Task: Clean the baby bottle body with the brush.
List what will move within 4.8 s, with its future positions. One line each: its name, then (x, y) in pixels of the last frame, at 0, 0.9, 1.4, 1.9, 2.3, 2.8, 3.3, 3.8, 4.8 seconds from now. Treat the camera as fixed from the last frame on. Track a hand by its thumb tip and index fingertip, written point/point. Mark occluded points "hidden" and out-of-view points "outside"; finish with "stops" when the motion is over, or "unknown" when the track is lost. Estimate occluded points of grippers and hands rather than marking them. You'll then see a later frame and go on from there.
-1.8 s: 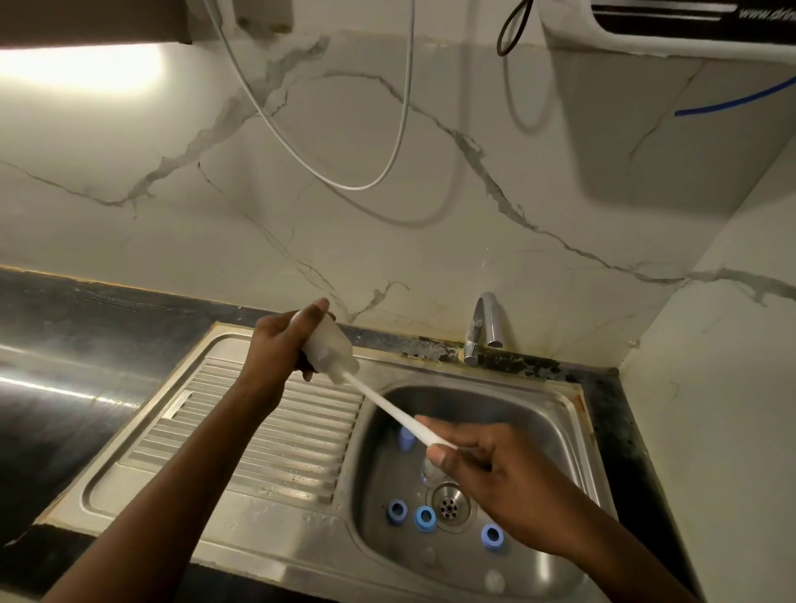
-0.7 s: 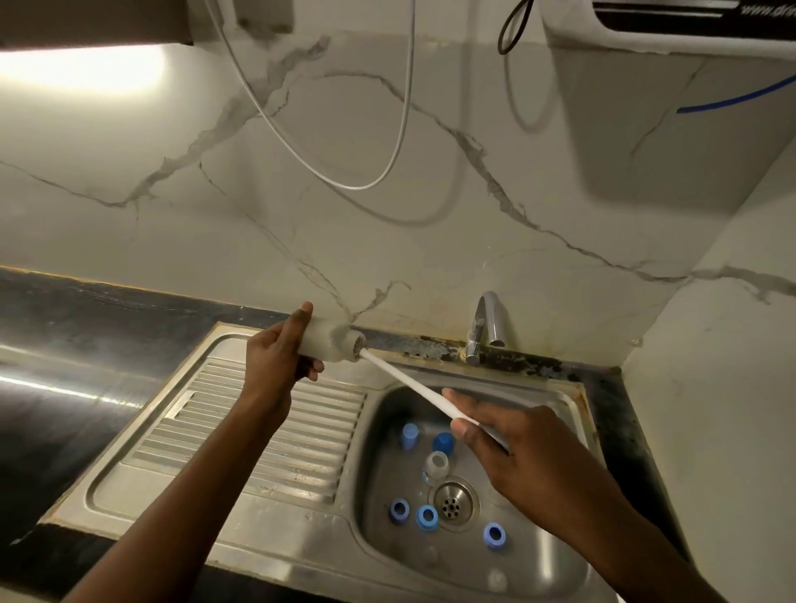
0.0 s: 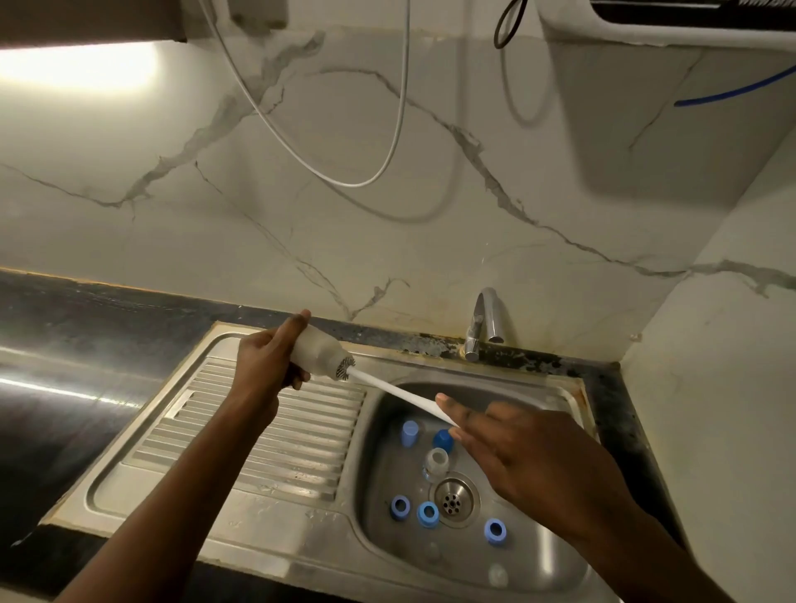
white bottle brush: (420, 403) (421, 413) (430, 393) (429, 381) (430, 399) (425, 438) (458, 423) (495, 417) (499, 444)
translucent baby bottle body: (317, 352) (328, 340) (323, 349) (336, 348) (347, 361) (339, 352) (351, 346) (373, 389) hidden
left hand: (305, 312)/(309, 332) (316, 305)/(324, 319) (311, 309)/(313, 326) (324, 313)/(326, 335) (338, 320)/(337, 344) (336, 313)/(341, 329) (342, 309)/(343, 326) (374, 366)/(365, 368) (412, 459)/(418, 433)
right hand: (459, 436)/(437, 387) (445, 426)/(423, 414) (467, 448)/(450, 376) (467, 418)/(445, 362) (448, 418)/(438, 377) (453, 450)/(428, 455) (486, 440)/(469, 450) (516, 433)/(498, 432) (515, 458)/(502, 449)

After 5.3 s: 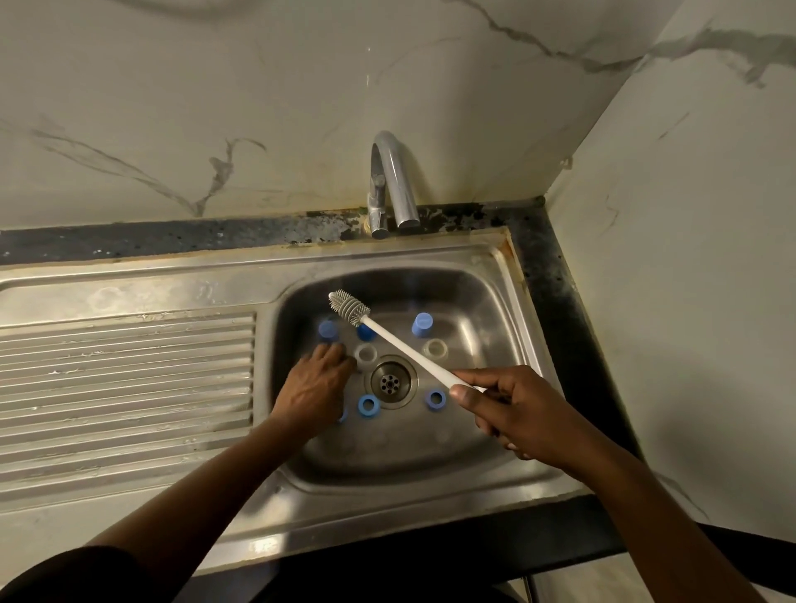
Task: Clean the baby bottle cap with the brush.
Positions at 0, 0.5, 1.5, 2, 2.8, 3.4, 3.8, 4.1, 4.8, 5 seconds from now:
white bottle brush: (435, 370) (433, 371) (424, 388) (375, 359) (342, 423) (335, 414) (338, 367) (323, 409) (321, 403) (332, 375)
periwinkle blue bottle cap ring: (341, 415) (321, 395) (248, 319) (187, 340) (154, 337) (151, 329) (140, 322) (132, 317) (132, 328) (126, 327)
left hand: (342, 399)/(351, 363) (349, 422)/(354, 404) (228, 302)/(267, 311) (162, 314)/(215, 335) (110, 300)/(175, 337) (109, 294)/(173, 334) (102, 284)/(163, 322) (90, 277)/(156, 322) (85, 293)/(162, 332) (75, 296)/(155, 337)
right hand: (455, 385)/(440, 372) (454, 386)/(437, 368) (464, 414)/(434, 372) (428, 409)/(388, 341) (377, 452)/(346, 397) (366, 435)/(340, 390) (375, 387)/(354, 327) (358, 428)/(331, 405) (361, 420)/(337, 401) (370, 394)/(353, 348)

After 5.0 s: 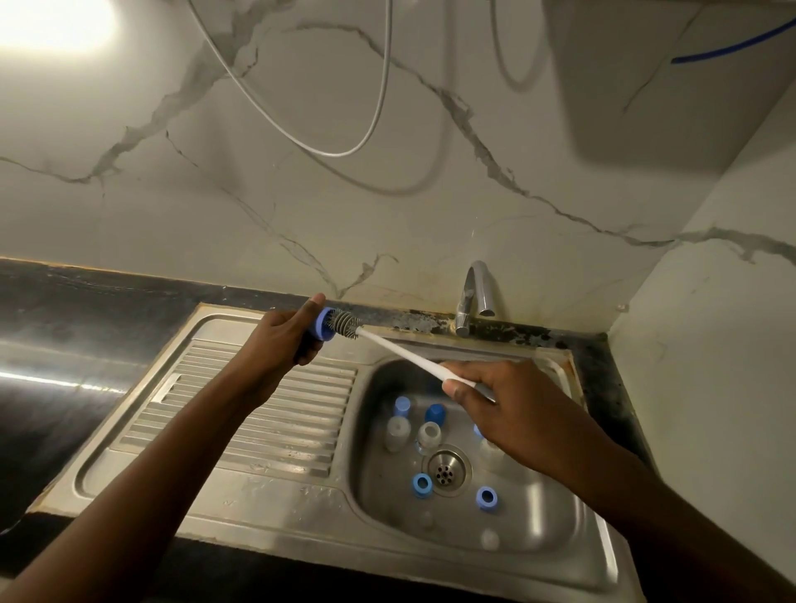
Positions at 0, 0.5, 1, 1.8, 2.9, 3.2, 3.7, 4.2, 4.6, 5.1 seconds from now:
periwinkle blue bottle cap ring: (323, 323) (324, 322) (343, 318) (325, 309) (336, 308) (333, 309) (343, 308) (350, 312) (338, 313) (358, 306)
left hand: (318, 297)/(329, 336) (318, 317)/(327, 319) (347, 319)/(349, 308) (319, 316)/(321, 303) (328, 311)/(333, 301) (325, 311)/(328, 299) (331, 310)/(335, 299) (338, 317)/(352, 315) (331, 309)/(343, 308) (348, 310)/(367, 308)
right hand: (450, 379)/(443, 358) (468, 385)/(466, 402) (444, 372)/(440, 344) (436, 393)/(428, 361) (430, 377)/(429, 346) (430, 380)/(427, 359) (436, 374)/(435, 345) (438, 373)/(439, 341) (431, 384)/(431, 346) (440, 374)/(438, 343)

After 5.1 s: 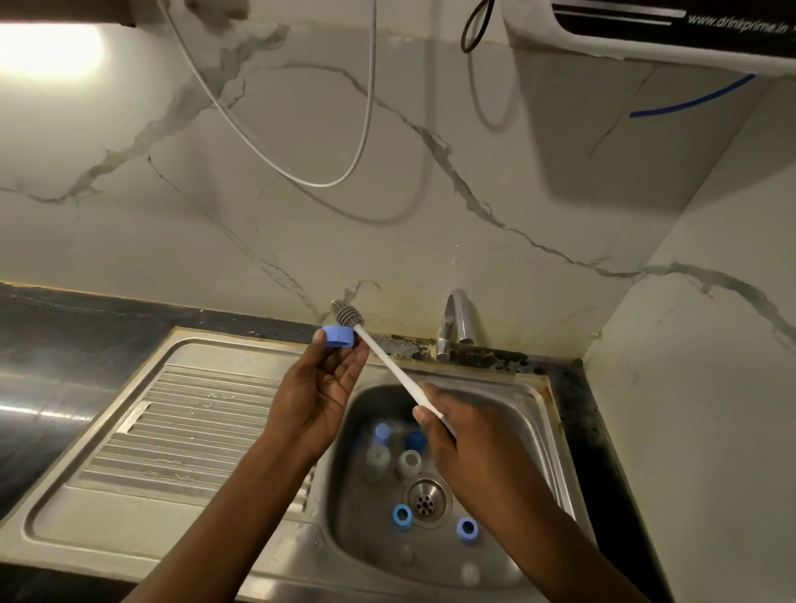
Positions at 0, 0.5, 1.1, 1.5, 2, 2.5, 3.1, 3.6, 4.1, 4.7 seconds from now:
white bottle brush: (412, 387) (406, 402) (405, 409) (386, 407) (398, 403) (402, 414) (404, 417) (408, 404) (420, 418) (435, 430)
periwinkle blue bottle cap ring: (338, 336) (328, 345) (311, 342) (314, 349) (321, 346) (312, 348) (315, 347) (329, 351) (340, 375) (332, 376)
left hand: (328, 340)/(348, 337) (316, 339)/(335, 336) (297, 332)/(319, 332) (297, 338)/(317, 339) (306, 336)/(326, 338) (293, 341)/(316, 341) (304, 345)/(323, 340) (319, 345)/(338, 345) (329, 369)/(349, 371) (326, 366)/(343, 372)
right hand: (419, 406)/(418, 374) (420, 426)/(416, 390) (420, 430)/(414, 396) (402, 430)/(398, 387) (409, 421)/(407, 381) (422, 432)/(413, 394) (417, 446)/(409, 408) (422, 427)/(417, 390) (432, 438)/(427, 408) (458, 450)/(445, 417)

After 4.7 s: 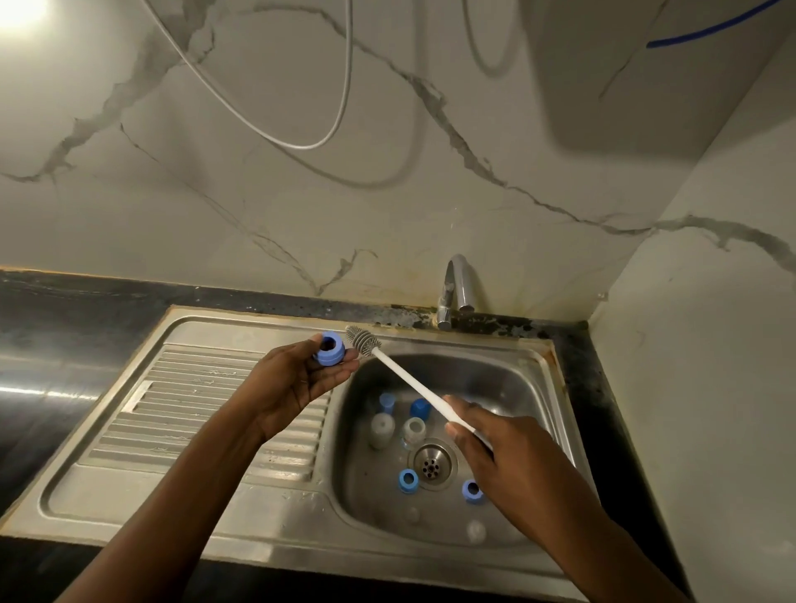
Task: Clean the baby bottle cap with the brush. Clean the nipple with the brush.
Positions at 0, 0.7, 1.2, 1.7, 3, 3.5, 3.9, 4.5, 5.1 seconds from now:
white bottle brush: (434, 400) (474, 441) (489, 450) (496, 454) (499, 467) (499, 465) (499, 462) (475, 429) (444, 414)
periwinkle blue bottle cap ring: (328, 349) (385, 456) (379, 471) (388, 477) (394, 474) (377, 477) stops
clear silicone nipple: hidden hidden hidden hidden hidden hidden hidden (375, 399) (344, 356)
left hand: (322, 340)/(340, 345) (387, 457)/(382, 459) (384, 472)/(373, 468) (397, 482)/(383, 467) (396, 473)/(394, 459) (386, 472)/(379, 468) (386, 499)/(387, 481) (363, 394)/(369, 398) (341, 339)/(347, 353)
right hand: (458, 421)/(445, 387) (488, 462)/(480, 435) (505, 474)/(498, 445) (511, 475)/(502, 448) (516, 493)/(509, 460) (518, 492)/(509, 458) (516, 486)/(507, 456) (495, 455)/(485, 429) (466, 432)/(454, 397)

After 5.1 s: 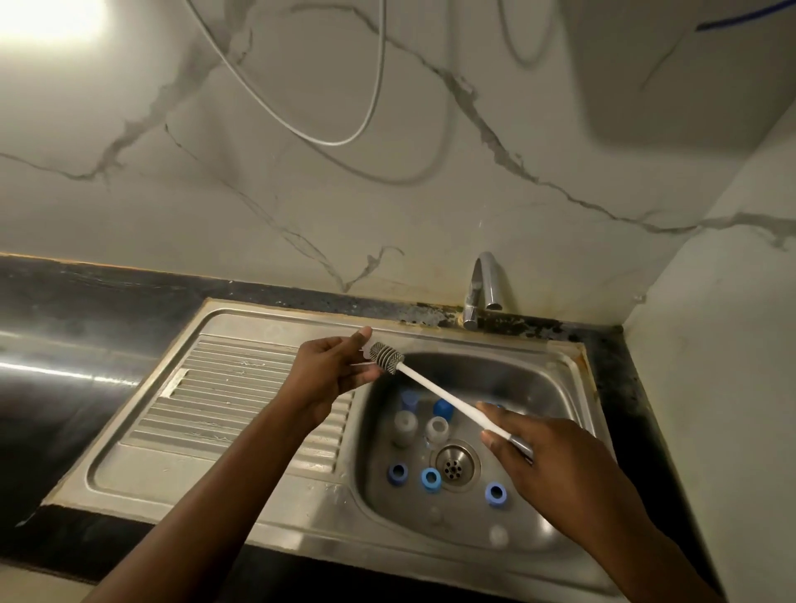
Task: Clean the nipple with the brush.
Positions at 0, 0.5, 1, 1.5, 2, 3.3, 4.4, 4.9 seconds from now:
white bottle brush: (469, 410) (442, 418) (434, 388) (415, 417) (424, 411) (424, 364) (426, 356) (432, 370)
clear silicone nipple: (369, 349) (358, 333) (347, 340) (342, 328) (337, 335) (374, 334) (373, 330) (355, 314)
left hand: (366, 333)/(372, 347) (353, 325)/(372, 325) (345, 325)/(356, 338) (337, 315)/(354, 321) (330, 324)/(343, 328) (361, 325)/(377, 329) (359, 324)/(378, 326) (353, 313)/(357, 311)
right hand: (491, 430)/(479, 394) (464, 423)/(435, 432) (491, 463)/(454, 392) (426, 427)/(405, 435) (440, 422)/(426, 402) (442, 393)/(436, 358) (441, 380)/(439, 335) (454, 403)/(447, 356)

